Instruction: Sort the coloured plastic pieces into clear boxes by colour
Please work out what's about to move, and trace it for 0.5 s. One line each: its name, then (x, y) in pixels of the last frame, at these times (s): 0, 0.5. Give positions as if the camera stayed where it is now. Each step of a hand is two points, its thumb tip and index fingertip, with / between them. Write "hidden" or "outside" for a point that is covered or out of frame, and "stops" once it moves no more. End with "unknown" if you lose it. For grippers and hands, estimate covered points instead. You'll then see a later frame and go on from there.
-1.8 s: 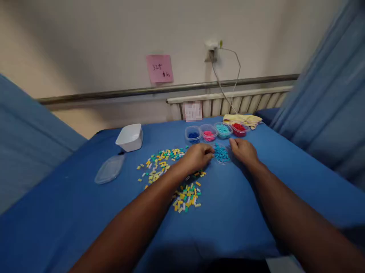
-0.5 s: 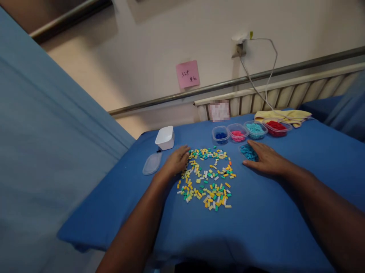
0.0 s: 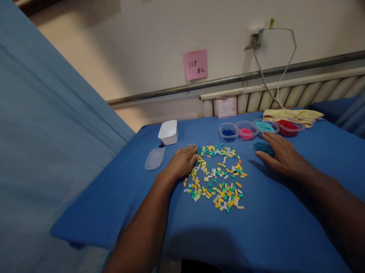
pile of yellow, green and white plastic pieces: (217, 177) (209, 180)
left hand: (198, 157)/(200, 149) (208, 174)/(199, 159)
right hand: (256, 155)/(257, 136) (220, 201)/(211, 174)

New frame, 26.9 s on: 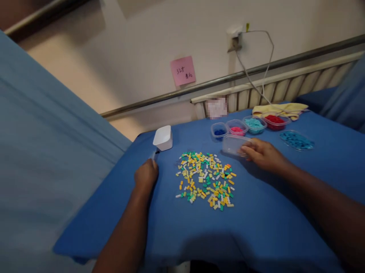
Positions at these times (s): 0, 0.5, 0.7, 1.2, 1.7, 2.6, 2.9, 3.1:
clear plastic lid: (236, 146) (231, 145) (228, 146) (219, 140) (217, 148) (232, 155) (233, 157) (230, 168)
left hand: (155, 162)/(153, 165) (157, 163)/(155, 168) (159, 165)/(156, 170) (195, 147)/(195, 153) (212, 148)/(210, 151) (223, 162)/(221, 167) (222, 160)/(220, 168) (218, 154)/(221, 154)
right hand: (241, 148)/(243, 151) (237, 151)/(236, 152) (235, 153)/(226, 147) (229, 154)/(217, 143) (226, 165)/(215, 150) (225, 172)/(229, 137) (227, 174)/(228, 139) (228, 183)/(223, 148)

